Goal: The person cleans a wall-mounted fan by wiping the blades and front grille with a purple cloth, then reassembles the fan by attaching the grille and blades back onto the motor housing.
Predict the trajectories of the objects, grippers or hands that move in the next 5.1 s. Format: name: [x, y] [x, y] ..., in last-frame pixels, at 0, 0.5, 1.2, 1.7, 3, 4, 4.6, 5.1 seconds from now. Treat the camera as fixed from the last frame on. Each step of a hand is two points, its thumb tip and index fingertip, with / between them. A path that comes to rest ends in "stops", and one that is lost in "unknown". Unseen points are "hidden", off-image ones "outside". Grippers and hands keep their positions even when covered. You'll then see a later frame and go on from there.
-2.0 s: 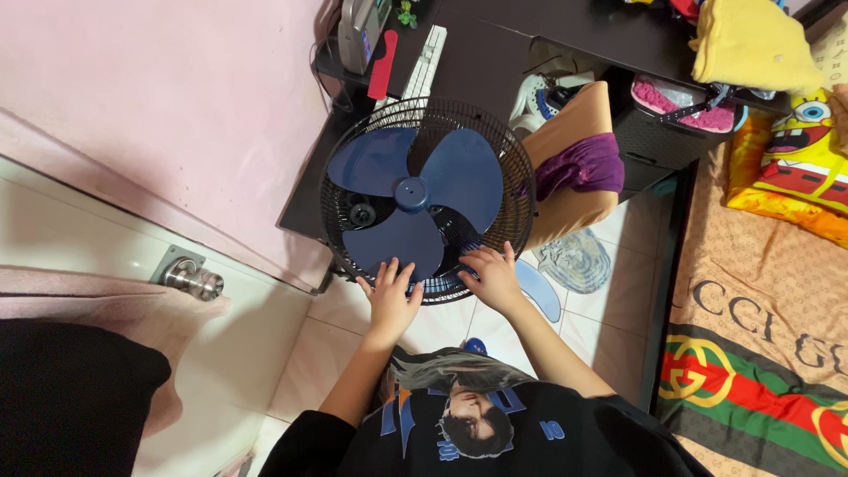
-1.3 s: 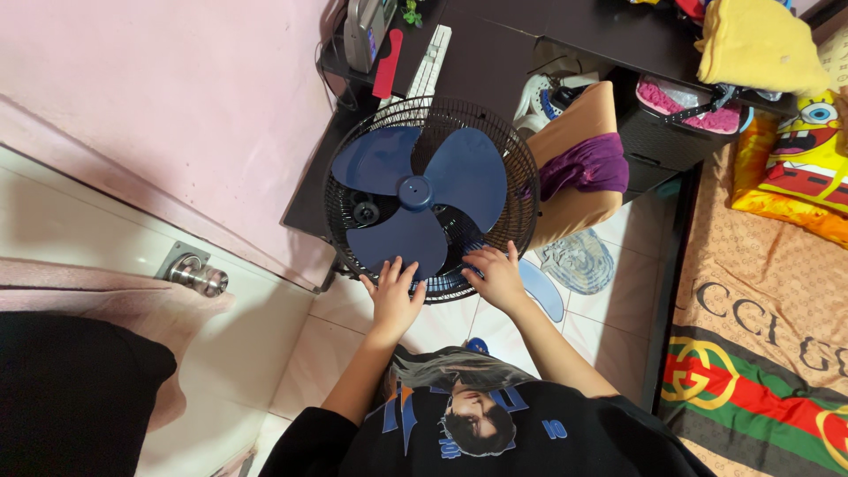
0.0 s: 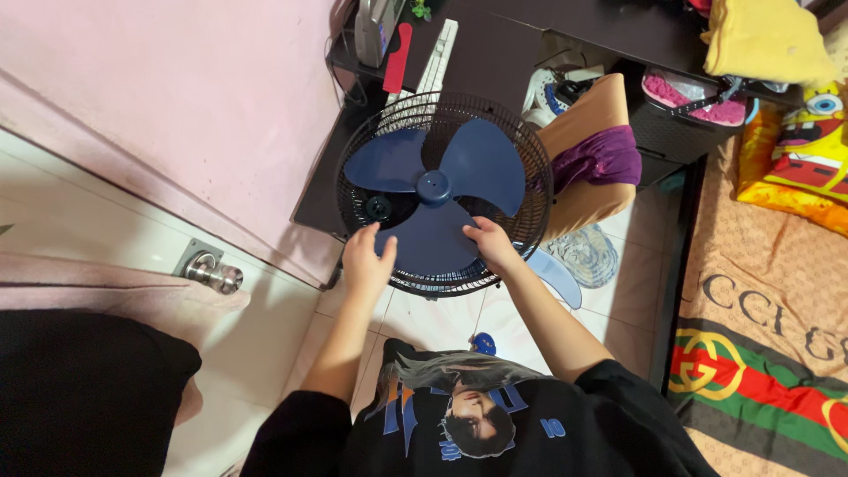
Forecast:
dark blue three-blade fan propeller: [432, 188] [446, 186] [466, 200] [482, 214] [478, 206] [492, 231] [490, 227] [492, 205]
purple cloth: [598, 159] [598, 159] [589, 146] [581, 150] [547, 180] [552, 132] [523, 165] [609, 212]
left hand: [392, 239]/[375, 224] [432, 194]/[442, 202] [466, 208]/[457, 199] [476, 224]/[473, 213] [482, 219]/[474, 196] [500, 263]/[493, 224] [504, 267]/[504, 229] [488, 225]/[487, 221]
right hand: [466, 227]/[458, 224] [503, 240]/[492, 227] [573, 173]/[583, 156] [517, 185]/[529, 161] [527, 208]/[522, 184] [525, 164]/[529, 140] [513, 182]/[514, 157] [595, 211]/[600, 190]

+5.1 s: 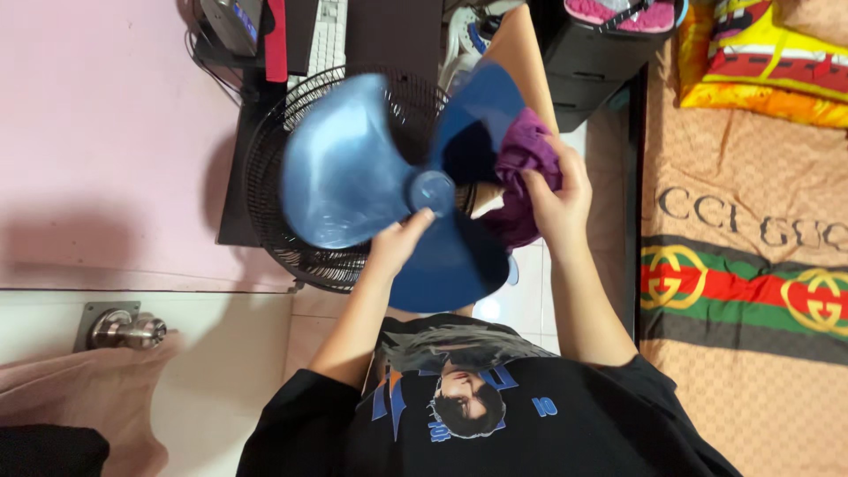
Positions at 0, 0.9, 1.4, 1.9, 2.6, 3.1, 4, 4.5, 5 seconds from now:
dark blue three-blade fan propeller: [429, 193] [471, 157] [599, 109] [637, 123] [597, 31] outside outside outside outside
purple cloth: [523, 175] [557, 235] [635, 234] [692, 254] [712, 63] [524, 3] outside outside outside
left hand: [428, 215]/[428, 211] [457, 182]/[452, 170] [600, 204]/[560, 139] [580, 195]/[583, 155] [553, 123]/[552, 81] [453, 75]/[434, 41] [372, 87]/[356, 51] [312, 5]/[305, 3] [317, 4]/outside
right hand: [522, 179]/[522, 156] [549, 239]/[577, 201] [621, 245]/[644, 234] [701, 242]/[741, 212] [693, 86]/[712, 57] [536, 10]/outside outside outside outside

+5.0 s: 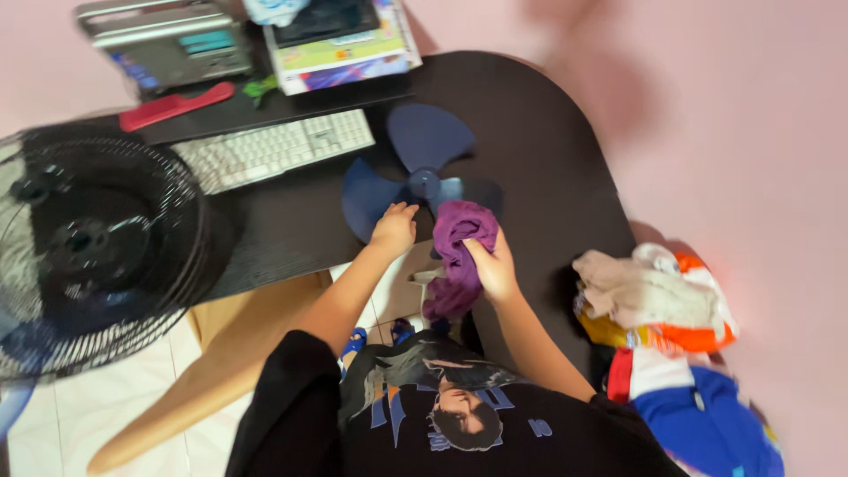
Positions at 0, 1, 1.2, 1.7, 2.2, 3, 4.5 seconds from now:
dark blue three-blade fan propeller: [423, 183] [477, 231] stops
purple cloth: [458, 252] [316, 231] [289, 251] [293, 310] [343, 273] [361, 267] [363, 267]
black wire fan grille with open ring hub: [82, 246] [169, 279] [183, 302] [221, 293] [222, 292] [223, 291] [210, 291]
left hand: [412, 224]/[414, 205] [248, 369]/[258, 357] [251, 402]/[264, 392] [192, 404]/[144, 422] [211, 406]/[163, 396] [209, 396]/[134, 412] [137, 391]/[110, 400]
right hand: [467, 238]/[476, 215] [309, 207]/[329, 161] [278, 233]/[291, 189] [269, 305]/[261, 271] [316, 243]/[318, 223] [349, 246]/[346, 240] [358, 239]/[353, 235]

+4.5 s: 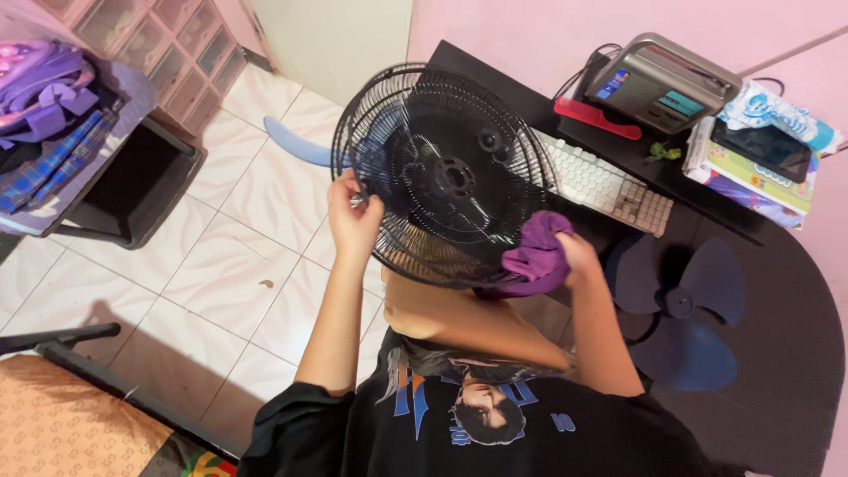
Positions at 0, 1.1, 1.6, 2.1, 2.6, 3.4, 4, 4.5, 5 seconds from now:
purple cloth: [535, 254] [526, 251] [531, 252] [594, 270] [697, 421] outside outside outside outside
black wire fan grille with open ring hub: [450, 178] [443, 186] [444, 175] [492, 162] [637, 276] [719, 437] [674, 423] [694, 392] [698, 386]
black wire fan grille with blue center cap: [450, 180] [447, 186] [449, 178] [509, 174] [667, 293] [795, 472] [739, 451] [758, 417] [762, 411]
left hand: [375, 198]/[361, 189] [359, 230]/[348, 227] [353, 226]/[342, 222] [369, 243]/[356, 238] [496, 281]/[491, 271] [636, 365]/[642, 357] [602, 341]/[604, 332] [606, 326]/[613, 308] [619, 330]/[624, 296]
right hand: [554, 232]/[549, 226] [540, 232]/[541, 223] [544, 239]/[548, 223] [613, 259]/[629, 234] [733, 418]/[751, 404] outside outside outside outside

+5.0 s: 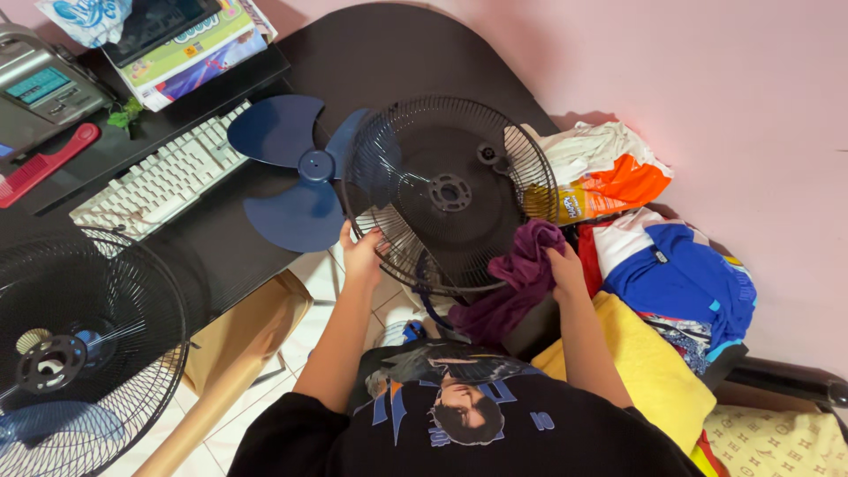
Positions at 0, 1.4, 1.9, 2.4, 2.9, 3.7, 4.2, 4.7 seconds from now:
purple cloth: [519, 274] [484, 240] [431, 176] [365, 236] [329, 235] [414, 147] [340, 246] [387, 140]
black wire fan grille with open ring hub: [449, 193] [417, 148] [392, 184] [396, 213] [395, 219] [404, 235] [409, 216] [400, 241]
left hand: [379, 237]/[354, 215] [338, 208]/[314, 157] [311, 276]/[275, 225] [312, 297]/[269, 244] [307, 315]/[283, 247] [318, 305]/[296, 245] [317, 306]/[301, 240] [310, 329]/[290, 262]
right hand: [546, 245]/[545, 233] [507, 207]/[515, 182] [425, 160]/[427, 136] [375, 249]/[368, 227] [360, 234]/[339, 227] [422, 120]/[430, 77] [355, 280]/[326, 268] [423, 138]/[413, 122]

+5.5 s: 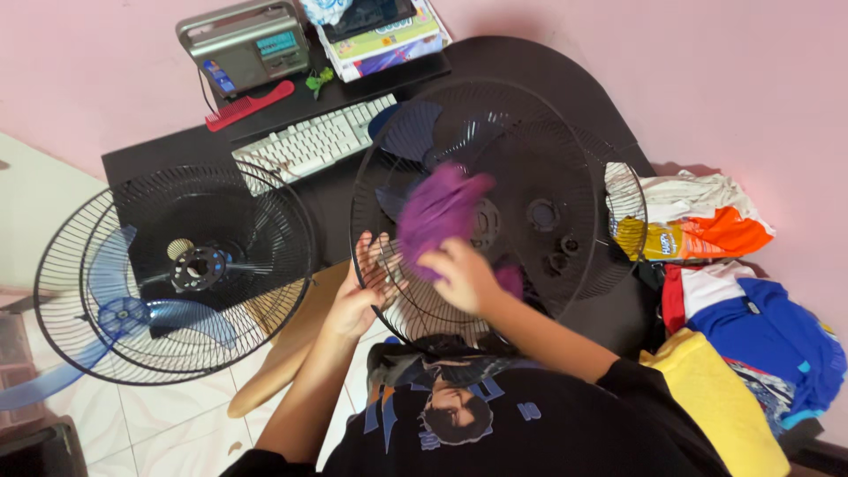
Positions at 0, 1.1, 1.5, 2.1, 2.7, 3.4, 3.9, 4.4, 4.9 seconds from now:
purple cloth: [441, 219] [422, 263] [391, 238] [463, 278] [626, 330] [626, 327] [487, 306] [491, 352] [491, 347]
black wire fan grille with open ring hub: [477, 221] [491, 219] [465, 213] [463, 205] [516, 240] [480, 282] [439, 352] [443, 350] [449, 347]
left hand: [380, 300]/[369, 235] [402, 292]/[383, 233] [384, 284]/[370, 238] [392, 265]/[346, 205] [398, 286]/[434, 289] [339, 331]/[359, 354] [366, 377]/[374, 405] [337, 365]/[352, 393] [339, 374]/[358, 395]
right hand: [450, 266]/[432, 251] [418, 241]/[398, 233] [408, 289]/[393, 280] [452, 345]/[436, 323] [705, 333]/[690, 287] [621, 348]/[648, 336] [469, 337]/[476, 325] [486, 354]/[499, 342] [524, 309]/[545, 300]

